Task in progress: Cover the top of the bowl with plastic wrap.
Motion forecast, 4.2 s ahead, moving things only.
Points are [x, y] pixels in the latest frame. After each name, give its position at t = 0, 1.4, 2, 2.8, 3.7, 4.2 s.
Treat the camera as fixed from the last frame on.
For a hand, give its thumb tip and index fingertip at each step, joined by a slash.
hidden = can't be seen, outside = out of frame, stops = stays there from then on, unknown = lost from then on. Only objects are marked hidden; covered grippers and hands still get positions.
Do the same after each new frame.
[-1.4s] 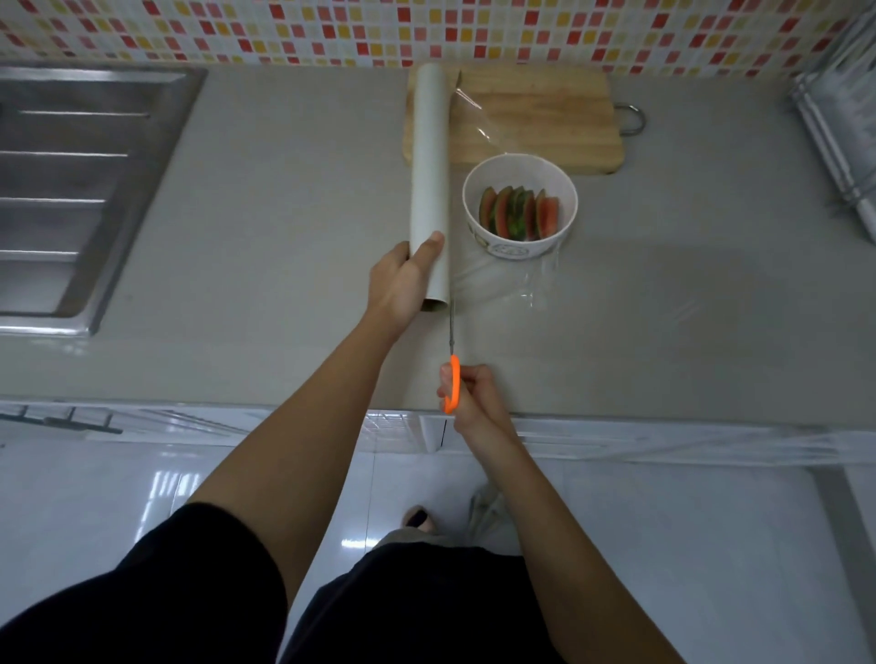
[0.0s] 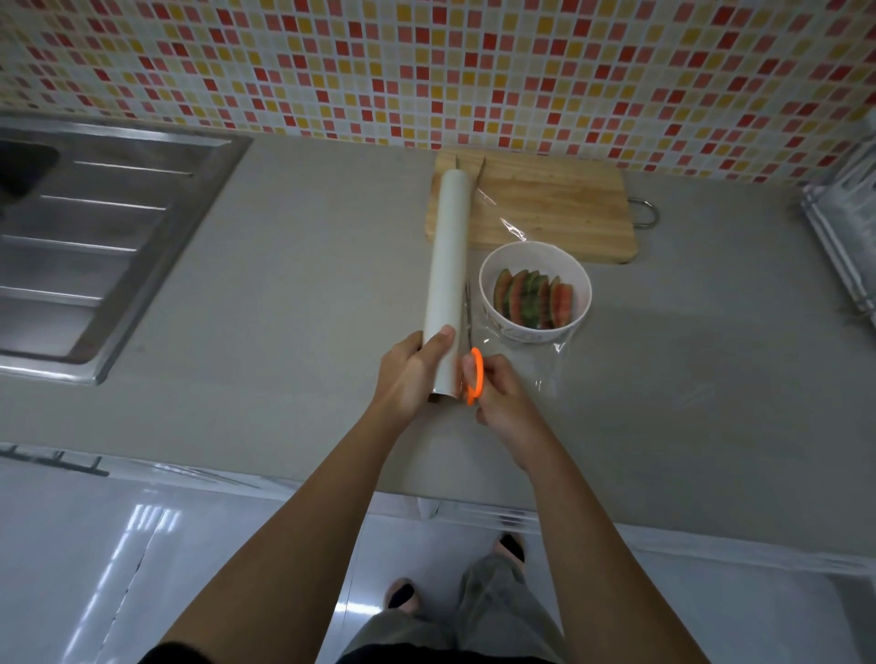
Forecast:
roll of plastic wrap: [448, 281] [439, 283] [438, 284] [421, 291] [400, 285] [393, 284]
orange-handled scissors: [471, 348] [459, 298] [458, 298] [449, 279] [439, 250] [436, 253]
left hand: [449, 328]/[448, 356] [436, 338]/[426, 307] [427, 278]/[420, 299] [409, 296]/[420, 281] [386, 285]/[402, 271] [377, 281]/[393, 270]
right hand: [463, 354]/[466, 371] [448, 303]/[450, 321] [446, 304]/[447, 314] [440, 281]/[441, 309] [428, 245]/[431, 275] [422, 250]/[424, 278]

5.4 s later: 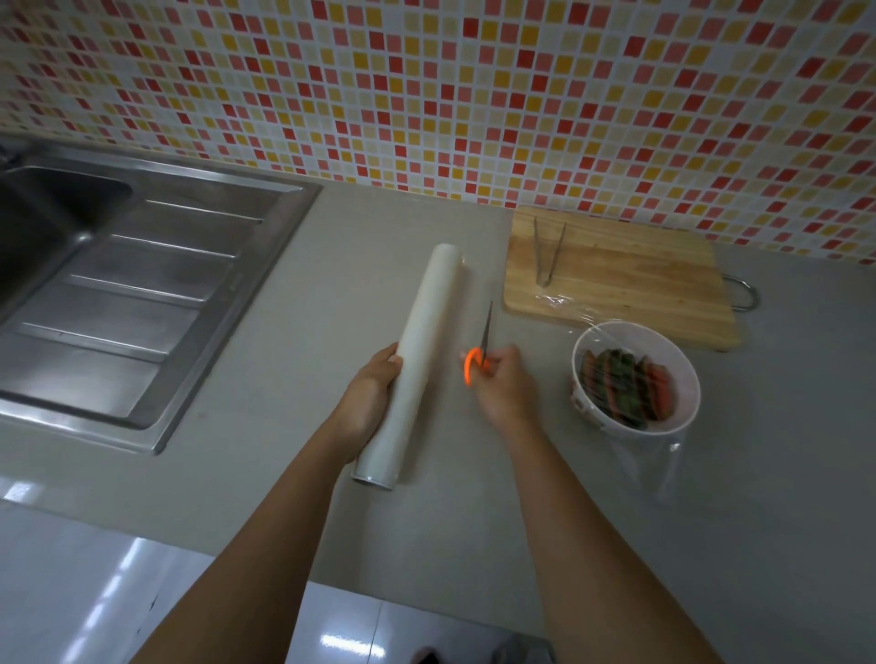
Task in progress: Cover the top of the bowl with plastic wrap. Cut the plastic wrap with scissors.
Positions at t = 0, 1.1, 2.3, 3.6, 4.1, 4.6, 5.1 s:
roll of plastic wrap: [413, 359] [389, 373] [401, 371] stops
orange-handled scissors: [483, 348] [454, 390] stops
white bowl of watermelon slices: [634, 378] [634, 378] [609, 387] stops
clear sheet of plastic wrap: [628, 379] [628, 379] [610, 392] [609, 379] [610, 379] [604, 383] [602, 387]
left hand: [401, 357]/[420, 347] [379, 374]/[371, 369] [541, 343]/[575, 369] [543, 312]/[548, 339] [542, 312]/[542, 337] [542, 329]/[547, 352] [542, 336]/[552, 354]
right hand: [467, 353]/[483, 367] [454, 394]/[459, 386] [705, 363]/[641, 401] [670, 322]/[638, 332] [682, 323]/[647, 323] [668, 346]/[646, 344] [668, 349]/[640, 351]

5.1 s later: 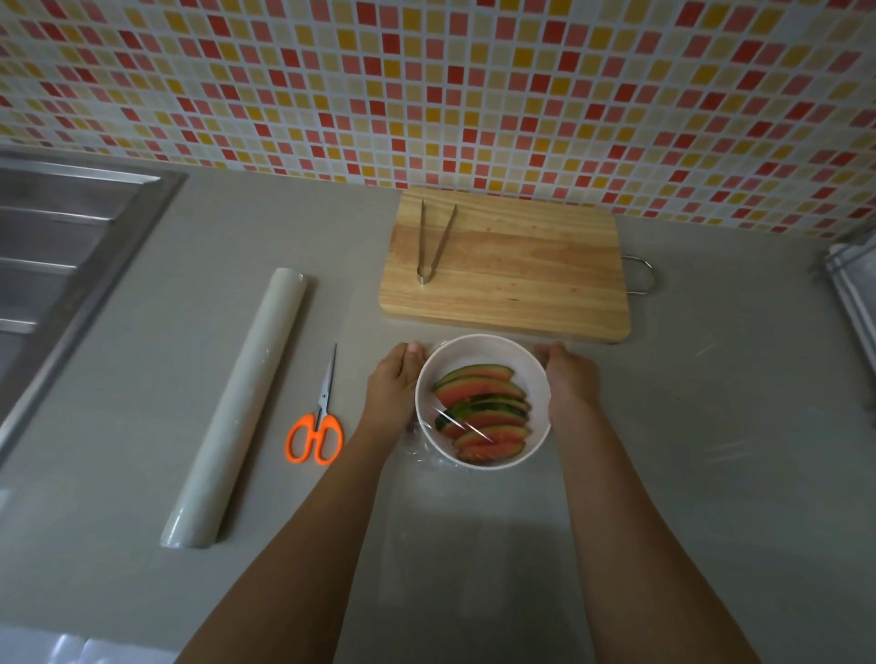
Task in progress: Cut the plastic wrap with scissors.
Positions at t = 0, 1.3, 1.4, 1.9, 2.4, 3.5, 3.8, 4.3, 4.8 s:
left hand: [412, 345]/[429, 361] [416, 347]/[452, 348] [416, 348]/[453, 350] [424, 347]/[458, 349] [420, 346]/[455, 362] [410, 351]/[435, 388] [417, 343]/[445, 388] [447, 339]/[469, 322] [408, 313]/[432, 305]
right hand: [556, 346]/[530, 348] [638, 346]/[614, 361] [666, 336]/[640, 329] [546, 333]/[497, 331] [567, 321]/[495, 362] [560, 335]/[509, 387] [559, 344]/[564, 387] [517, 342]/[492, 324] [578, 335]/[558, 335]

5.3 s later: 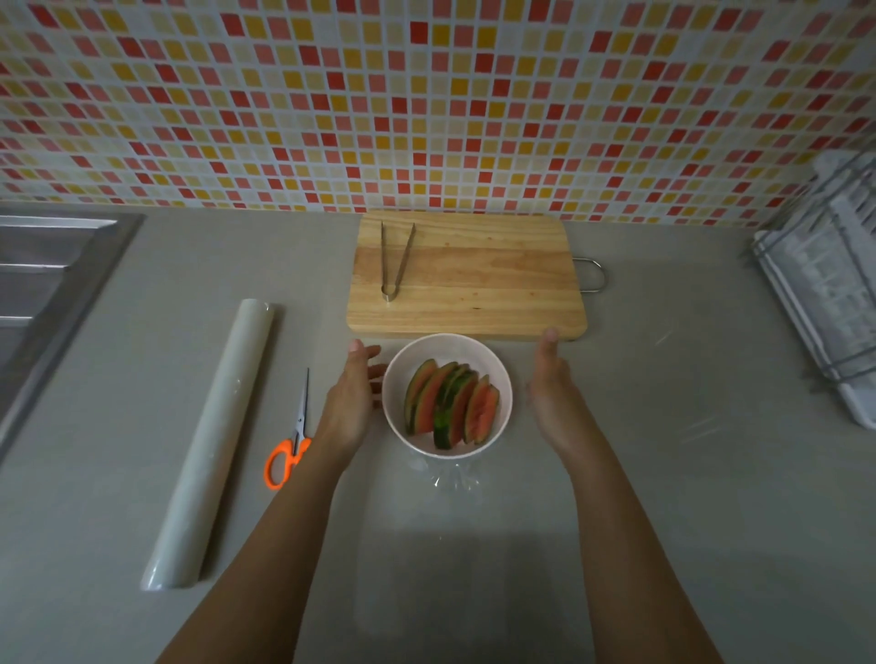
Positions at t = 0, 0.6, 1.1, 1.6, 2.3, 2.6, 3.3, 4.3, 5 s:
left hand: [352, 337]/[387, 347] [356, 371]/[376, 381] [394, 349]/[412, 372] [435, 332]/[444, 344] [431, 326]/[439, 337] [429, 332]/[429, 303] [383, 347]/[402, 326] [423, 346]/[432, 334] [375, 330]/[399, 314]
right hand: [542, 322]/[512, 354] [552, 304]/[525, 330] [502, 334]/[489, 357] [478, 342]/[494, 345] [478, 331]/[475, 324] [469, 335]/[470, 347] [534, 327]/[517, 333] [498, 302]/[462, 343] [546, 338]/[526, 327]

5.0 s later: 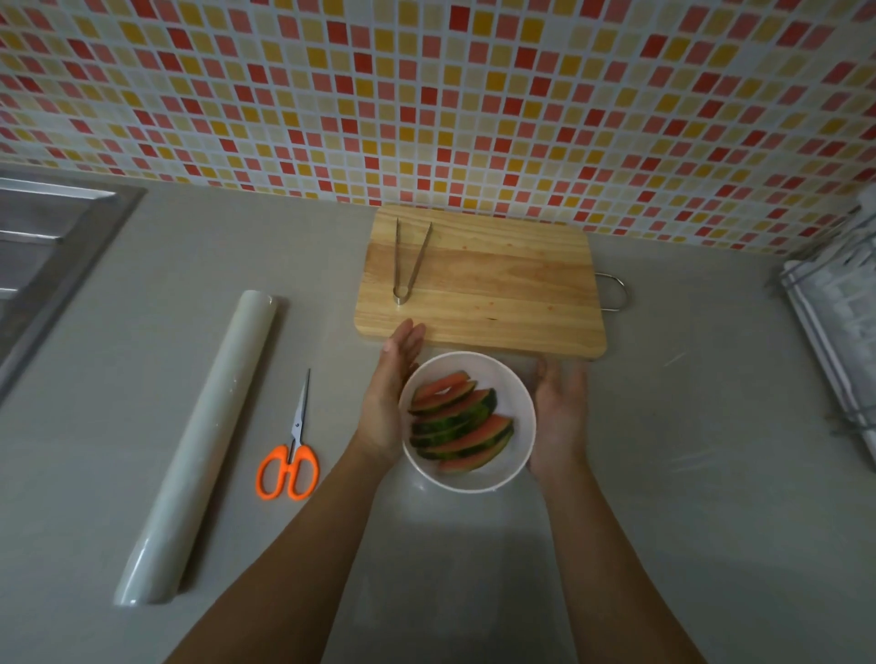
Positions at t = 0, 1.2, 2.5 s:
left hand: [385, 338]/[411, 322] [379, 397]/[438, 384] [390, 428]/[410, 416]
right hand: [564, 360]/[543, 345] [458, 499]/[488, 409] [503, 475]/[511, 410]

